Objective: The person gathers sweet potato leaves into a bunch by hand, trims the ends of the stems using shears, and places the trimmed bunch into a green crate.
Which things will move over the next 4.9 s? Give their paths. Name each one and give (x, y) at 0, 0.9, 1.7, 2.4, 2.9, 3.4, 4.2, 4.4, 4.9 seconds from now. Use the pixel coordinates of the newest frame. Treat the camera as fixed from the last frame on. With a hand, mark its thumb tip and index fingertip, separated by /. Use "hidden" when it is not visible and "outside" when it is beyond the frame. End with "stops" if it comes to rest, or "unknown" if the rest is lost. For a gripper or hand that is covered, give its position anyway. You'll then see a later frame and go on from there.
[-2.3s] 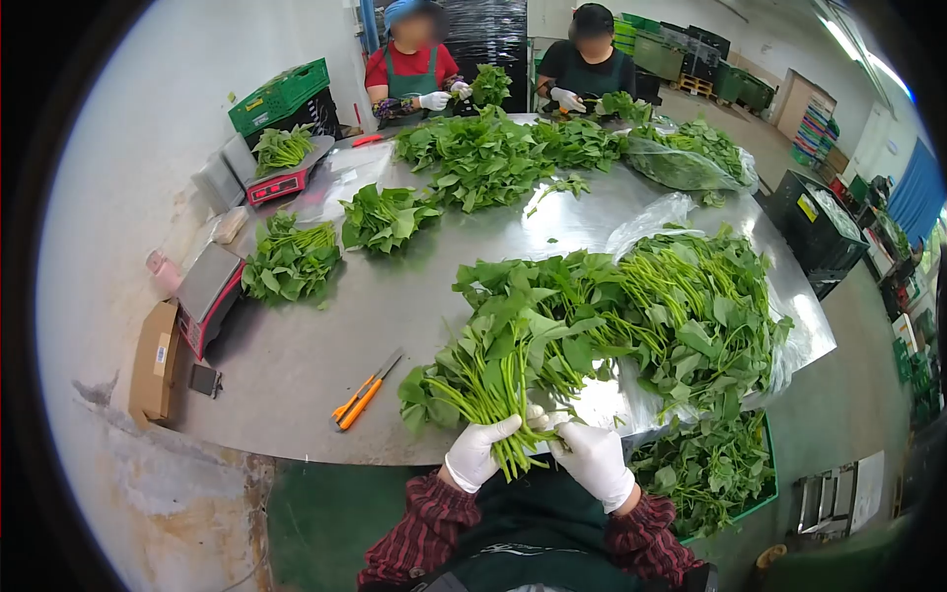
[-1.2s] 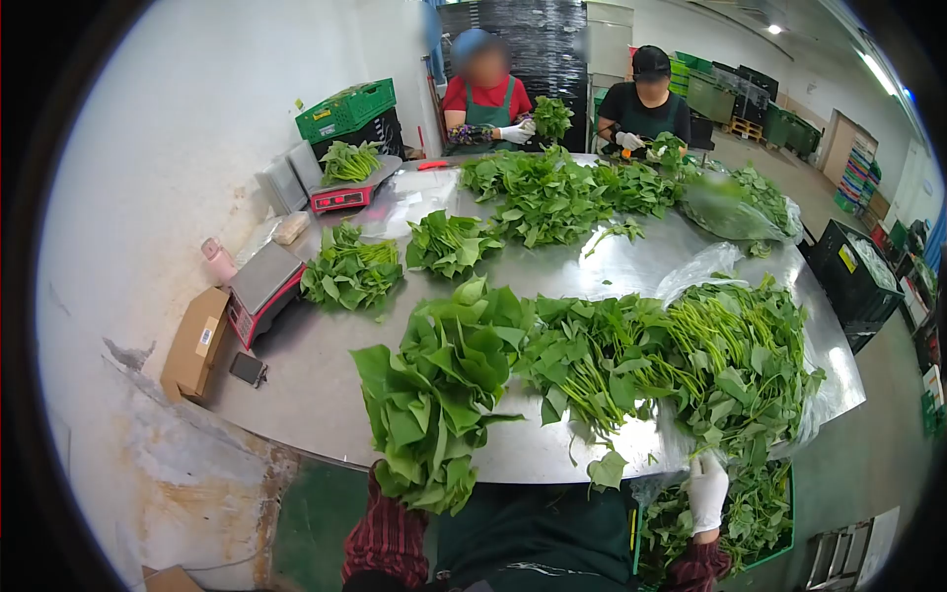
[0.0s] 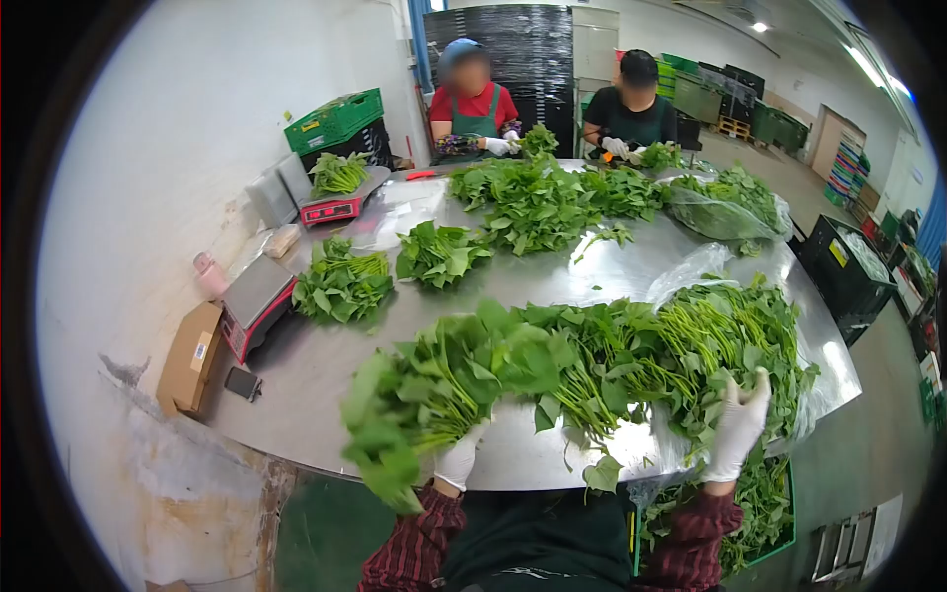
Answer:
large bunch of sweet potato leaves: (441, 397) (520, 415) (397, 496) (395, 512) (596, 532) (640, 524) (637, 549) (636, 548) (624, 526)
orange utility knife: (406, 419) (406, 419) (406, 419) (445, 394) (647, 503) (713, 551) (688, 513) (690, 508) (698, 498)
left hand: (477, 420)/(471, 406) (560, 460)/(570, 435) (426, 502)/(436, 481) (396, 469)/(398, 472) (629, 494)/(625, 491) (665, 494)/(671, 477) (671, 519)/(666, 524) (667, 516)/(662, 525) (645, 474)/(644, 482)
right hand: (735, 381)/(756, 369) (543, 486)/(554, 464) (439, 516)/(460, 498) (453, 405)/(459, 397) (639, 501)/(649, 497) (705, 548)/(710, 553) (685, 505)/(690, 507) (683, 506)/(689, 514) (685, 492)/(689, 499)

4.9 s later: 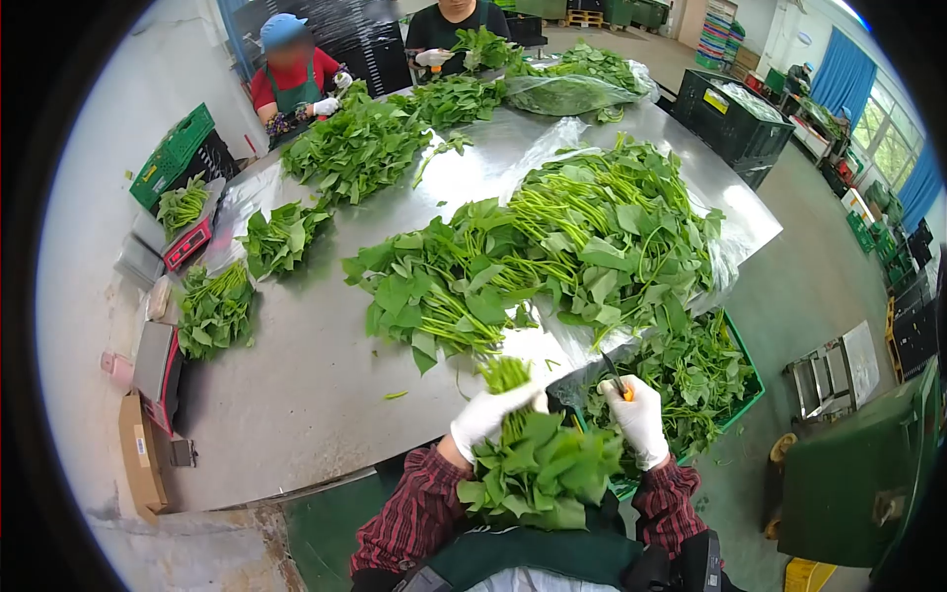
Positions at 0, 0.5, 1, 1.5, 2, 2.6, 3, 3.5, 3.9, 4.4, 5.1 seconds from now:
large bunch of sweet potato leaves: (533, 451) (324, 379) (270, 428) (318, 421) (360, 433) (244, 351) (206, 280) (221, 280) (215, 291) (215, 291) hidden
orange utility knife: (623, 388) (576, 392) (387, 369) (384, 365) (381, 361) (381, 361) (381, 361) (381, 361) (381, 361) (385, 365) (315, 404)
left hand: (535, 386)/(540, 394) (297, 360)/(312, 340) (257, 423)/(266, 406) (333, 409)/(313, 390) (397, 474)/(351, 385) (241, 365)/(226, 320) (203, 267)/(206, 241) (227, 258)/(228, 249) (245, 303)/(249, 293) (417, 377)/(413, 359) (343, 416)/(339, 409)
right hand: (602, 387)/(611, 392) (558, 397)/(568, 403) (372, 376)/(393, 360) (300, 414)/(313, 383) (356, 354)/(352, 354) (407, 302)/(401, 323) (468, 329)/(457, 325) (471, 338)/(460, 331) (489, 356)/(484, 358) (485, 421)/(491, 419) (503, 382)/(510, 380)

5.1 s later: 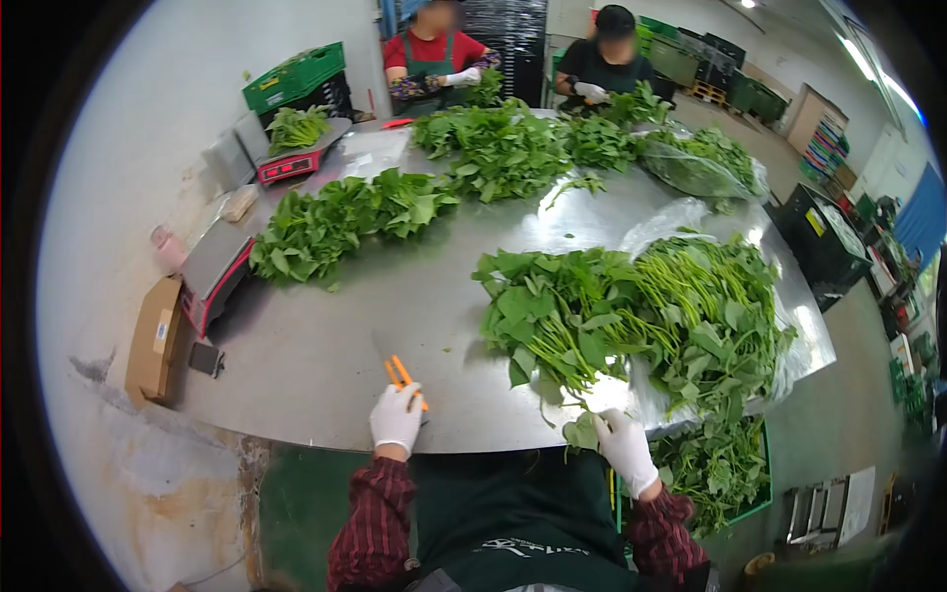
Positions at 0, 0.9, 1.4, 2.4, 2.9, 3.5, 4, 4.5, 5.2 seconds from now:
small bunch of sweet potato leaves: hidden (578, 288) (579, 321) (387, 317) (469, 330) (458, 343) (489, 341) (483, 351) (497, 329)
left hand: (419, 398)/(417, 390) (514, 399)/(520, 384) (558, 403)/(563, 404) (441, 384)/(455, 375) (522, 391)/(527, 387) (508, 383)/(521, 380) (531, 406)/(541, 403) (508, 393)/(528, 404) (536, 413)/(530, 407)
right hand: (596, 420)/(599, 421) (617, 363)/(604, 385) (565, 428)/(565, 439) (584, 388)/(593, 384) (537, 427)/(549, 429) (700, 391)/(686, 398) (585, 428)/(584, 421) (606, 429)/(602, 434) (606, 430)/(603, 431)

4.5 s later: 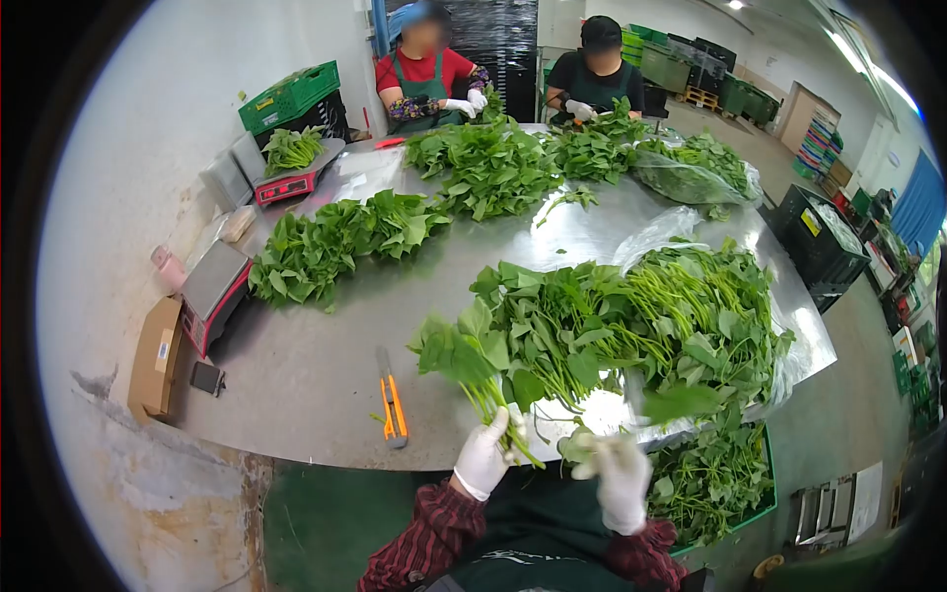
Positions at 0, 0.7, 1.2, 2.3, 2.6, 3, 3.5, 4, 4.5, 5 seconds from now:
small bunch of sweet potato leaves: (473, 370) (486, 348) (513, 357) (532, 365) (497, 363) (483, 359) (526, 355) (537, 355) (547, 356) (546, 362)
left hand: (499, 411)/(519, 421) (526, 430)/(521, 424) (542, 436)/(543, 436) (534, 425)/(548, 441) (504, 409)/(525, 426) (512, 409)/(524, 421) (549, 436)/(544, 446) (551, 437)/(549, 450) (559, 442)/(558, 457) (557, 445)/(554, 459)
right hand: (595, 445)/(592, 449) (598, 445)/(595, 446) (539, 420)/(542, 428) (550, 414)/(552, 409) (589, 455)/(588, 448) (676, 428)/(659, 440) (578, 388)/(576, 377) (587, 405)/(590, 398) (589, 414)/(595, 403) (597, 415)/(600, 408)

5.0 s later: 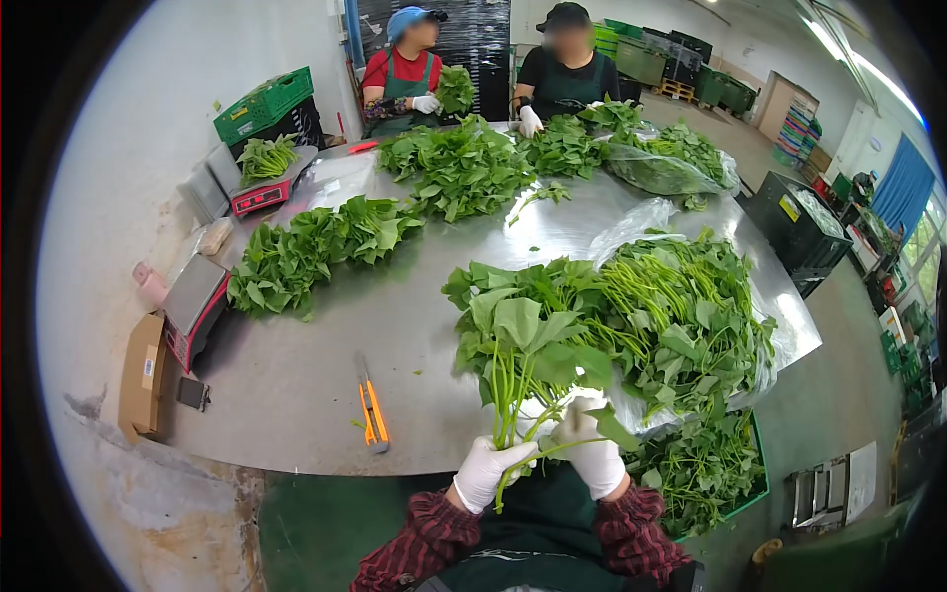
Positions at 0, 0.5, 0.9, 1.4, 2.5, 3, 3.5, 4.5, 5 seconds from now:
small bunch of sweet potato leaves: (518, 361) (460, 352) (419, 371) (370, 368) (369, 345) (337, 341) (343, 341) (415, 368) (353, 361)
left hand: (533, 444)/(531, 458) (499, 418)/(503, 425) (465, 428)/(487, 442) (424, 410)/(434, 402) (459, 405)/(465, 401) (420, 390)/(423, 389) (412, 388)/(407, 373) (488, 417)/(506, 405) (421, 393)/(420, 379)
right hand: (573, 412)/(575, 406) (525, 475)/(530, 468) (485, 480)/(489, 493) (539, 404)/(550, 408) (564, 414)/(553, 426) (589, 400)/(579, 412) (576, 409)/(554, 425) (517, 438)/(505, 456) (679, 398)/(661, 391)

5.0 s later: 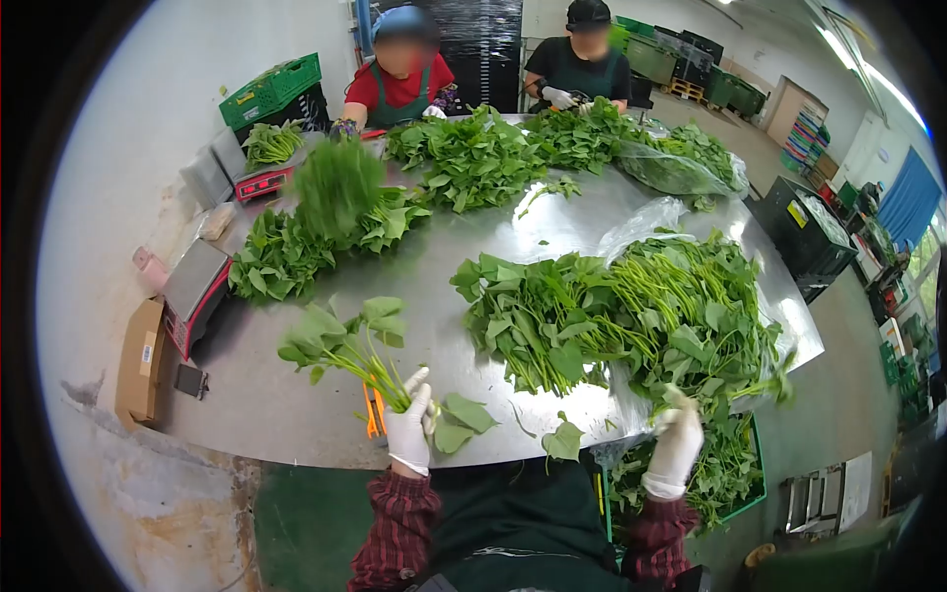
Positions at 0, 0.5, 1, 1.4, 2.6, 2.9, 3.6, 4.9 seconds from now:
small bunch of sweet potato leaves: (358, 352) (366, 358) (370, 355) (372, 358) (436, 335) (425, 347) (430, 356) (387, 346)
left hand: (428, 387)/(427, 372) (443, 402)/(447, 395) (442, 401)/(446, 393) (452, 400)/(454, 392) (498, 399)/(508, 394) (479, 401)/(489, 398) (505, 418)/(503, 415) (442, 374)/(451, 378)
right hand: (688, 400)/(671, 392) (540, 366)/(556, 370) (566, 371)/(566, 379) (590, 375)/(576, 395) (542, 419)/(541, 408) (564, 400)/(563, 408) (513, 447)/(513, 448) (677, 385)/(671, 406)

